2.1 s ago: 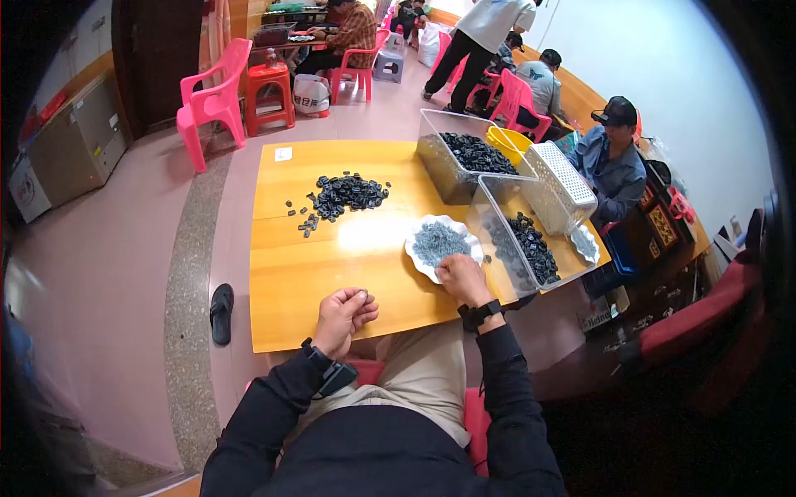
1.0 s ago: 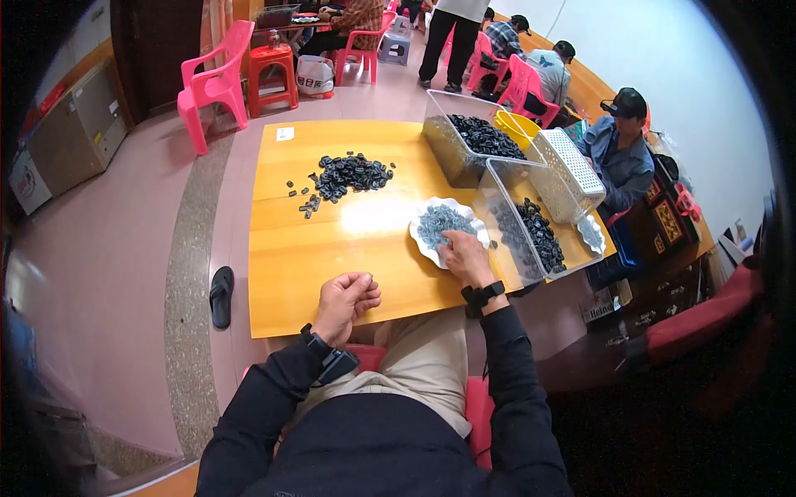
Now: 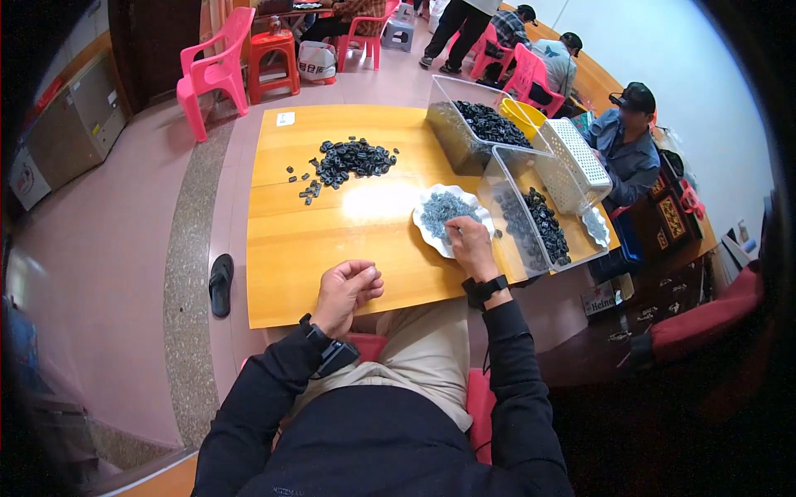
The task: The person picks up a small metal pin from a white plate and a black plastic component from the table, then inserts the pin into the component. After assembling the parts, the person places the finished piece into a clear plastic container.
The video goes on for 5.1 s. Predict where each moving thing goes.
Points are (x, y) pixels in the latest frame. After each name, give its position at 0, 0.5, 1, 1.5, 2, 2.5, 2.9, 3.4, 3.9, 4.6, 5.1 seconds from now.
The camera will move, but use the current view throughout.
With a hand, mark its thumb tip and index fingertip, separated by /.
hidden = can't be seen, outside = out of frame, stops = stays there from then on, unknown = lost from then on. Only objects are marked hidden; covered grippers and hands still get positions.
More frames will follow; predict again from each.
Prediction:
small black plastic base: hidden hidden hidden (387, 273) (384, 272) (382, 271) (383, 271) (382, 273) (381, 273) (361, 256) (354, 252)
tiny metal pin: (446, 226) (423, 235) (385, 267) (387, 269) (386, 269) (385, 270) (385, 270) (384, 270) (381, 270) hidden hidden
left hand: (371, 269)/(374, 268) (376, 273)/(378, 270) (378, 269)/(387, 276) (378, 269)/(388, 277) (375, 271)/(380, 267) (373, 271)/(377, 267) (373, 272)/(376, 267) (374, 272)/(377, 268) (376, 272)/(377, 268) (357, 259)/(359, 251) (351, 255)/(352, 248)
right hand: (453, 228)/(451, 225) (427, 238)/(423, 239) (388, 270)/(387, 271) (393, 268)/(387, 270) (392, 269)/(387, 267) (391, 268)/(387, 268) (391, 269)/(388, 271) (389, 271)/(386, 274) (387, 271)/(384, 272) (377, 215)/(375, 215) (352, 179)/(352, 172)

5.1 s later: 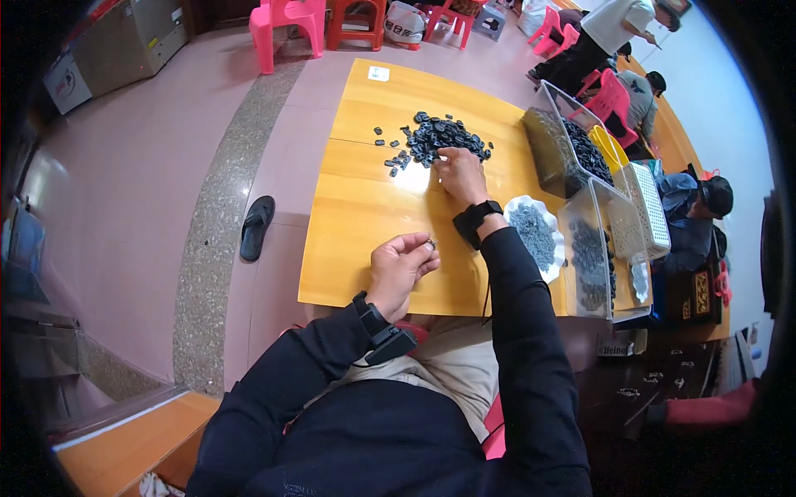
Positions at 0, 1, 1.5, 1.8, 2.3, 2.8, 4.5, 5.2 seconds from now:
small black plastic base: (432, 244) (432, 246) (434, 250) (437, 251) (441, 255) (441, 256) (446, 262) (449, 263)
oval black plastic shell: (439, 153) (463, 234) (467, 246) (466, 249) (462, 251) (462, 254) (450, 259) (452, 262)
left hand: (428, 246)/(430, 238) (428, 249)/(430, 241) (430, 251)/(430, 243) (432, 252)/(432, 244) (436, 255)/(437, 248) (438, 257)/(438, 250) (441, 262)/(442, 256) (446, 265)/(446, 261)
right hand: (440, 161)/(440, 153) (470, 240)/(464, 226) (470, 255)/(468, 240) (467, 258)/(467, 245) (470, 254)/(462, 249) (470, 254)/(464, 241) (456, 266)/(451, 252) (458, 269)/(452, 254)

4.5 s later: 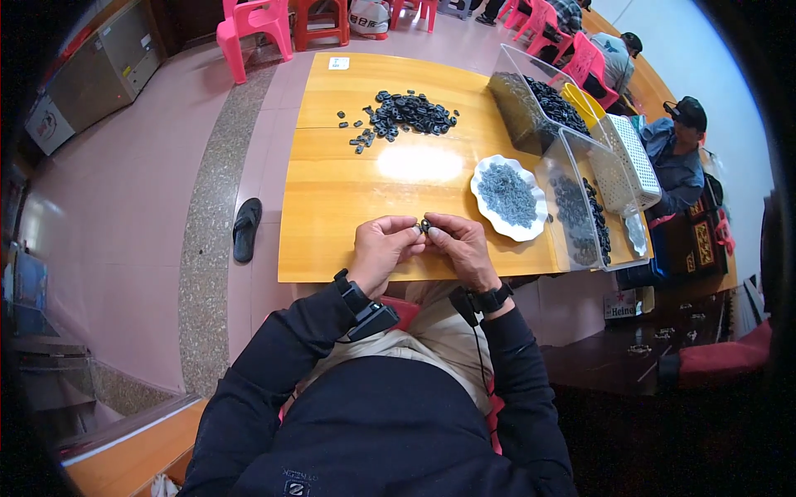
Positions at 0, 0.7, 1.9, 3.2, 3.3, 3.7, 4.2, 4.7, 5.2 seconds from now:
small black plastic base: (420, 229) (424, 229) (427, 236) (431, 241) (431, 242) (433, 247) (446, 249) hidden hidden
oval black plastic shell: (425, 225) (427, 228) (430, 235) (434, 242) (434, 242) (437, 248) (448, 250) hidden hidden
left hand: (415, 228)/(416, 223) (420, 231)/(421, 227) (424, 239)/(421, 237) (423, 238)/(423, 231) (423, 239)/(421, 231) (424, 244)/(422, 234) (429, 246)/(428, 239) stops
right hand: (432, 231)/(426, 218) (434, 234)/(427, 220) (439, 241)/(426, 230) (431, 247)/(429, 231) (432, 247)/(427, 231) (434, 251)/(429, 237) (446, 254)/(446, 242) (625, 220)/(632, 211) (492, 169)/(493, 163)

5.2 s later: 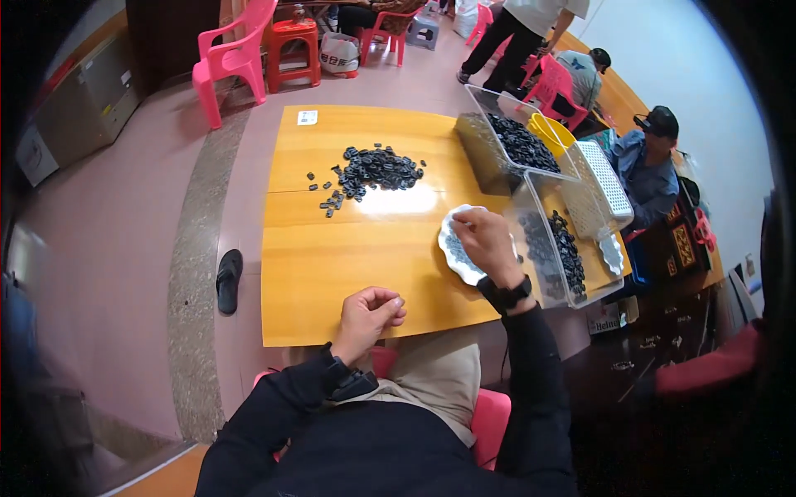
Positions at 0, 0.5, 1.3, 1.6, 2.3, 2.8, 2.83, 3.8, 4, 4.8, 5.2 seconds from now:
small black plastic base: hidden (340, 208) (343, 210) (365, 226) (385, 283) (388, 287) (388, 287) hidden hidden hidden hidden
tiny metal pin: hidden hidden hidden hidden hidden hidden hidden (441, 265) (407, 294) (407, 299) (401, 302)
left hand: (398, 300)/(397, 298) (400, 303)/(401, 302) (399, 299)/(402, 297) (381, 283)/(381, 278) (379, 283)/(383, 285) (382, 286)/(386, 287) (383, 286)/(387, 287) (395, 293)/(397, 291) (400, 297)/(404, 291) (400, 300)/(402, 298) (397, 298)/(398, 297)
right hand: (457, 223)/(458, 217) (394, 197)/(394, 187) (350, 215)/(352, 214) (366, 221)/(366, 221) (451, 255)/(453, 244) (467, 254)/(470, 251) (468, 254)/(470, 251) (448, 268)/(450, 266) (418, 298)/(419, 294) (413, 301)/(408, 302) (407, 304)/(406, 304)

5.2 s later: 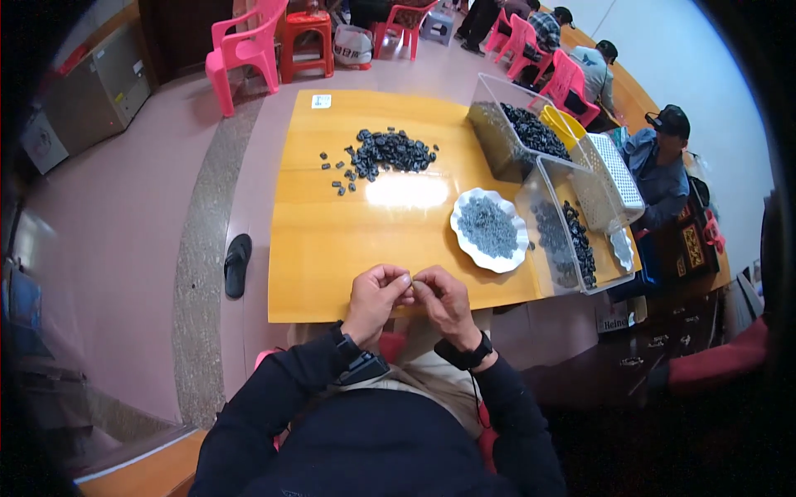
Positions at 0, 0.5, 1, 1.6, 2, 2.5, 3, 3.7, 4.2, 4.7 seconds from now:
small black plastic base: hidden hidden hidden hidden hidden (415, 278) (416, 278) (414, 282) (413, 276) (402, 267)
left hand: (407, 277)/(409, 275) (404, 276)/(406, 274) (398, 274)/(400, 272) (406, 277)/(406, 275) (406, 276)/(408, 275) (405, 277)/(413, 271) (407, 277)/(410, 274) (408, 281)/(411, 276) (406, 277)/(409, 273) (398, 268)/(400, 263)
right hand: (418, 284)/(417, 284) (415, 282)/(416, 279) (413, 280)/(413, 271) (445, 259)/(443, 254) (419, 279)/(415, 276) (424, 274)/(419, 273) (424, 276)/(420, 274) (420, 282)/(418, 282) (420, 277)/(415, 277) (431, 255)/(425, 256)

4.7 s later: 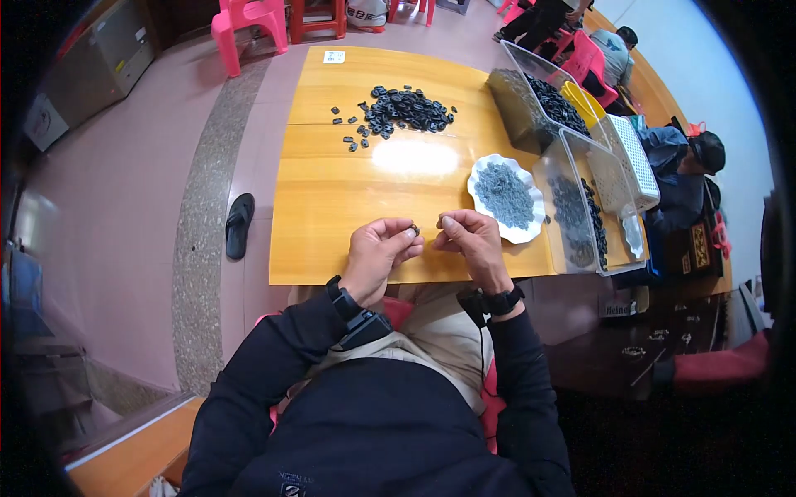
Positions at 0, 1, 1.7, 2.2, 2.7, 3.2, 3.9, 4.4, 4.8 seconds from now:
small black plastic base: (414, 230) (402, 220) (399, 218) (400, 220) (402, 223) (404, 226) stops
oval black plastic shell: hidden (427, 125) (430, 165) (451, 210) (454, 213) (451, 214) (446, 214) (433, 224) (424, 235)
left hand: (410, 231)/(412, 226) (399, 222)/(399, 216) (397, 219)/(397, 213) (396, 222)/(396, 216) (397, 224)/(397, 220) (399, 228)/(400, 223) (398, 230)/(398, 226) (397, 230)/(396, 225) (401, 231)/(402, 227)
right hand: (446, 220)/(439, 220) (428, 131)/(432, 122) (431, 170)/(430, 166) (460, 212)/(445, 198) (465, 213)/(445, 203) (464, 208)/(445, 210) (459, 213)/(446, 215) (436, 235)/(438, 218) (423, 245)/(422, 226)

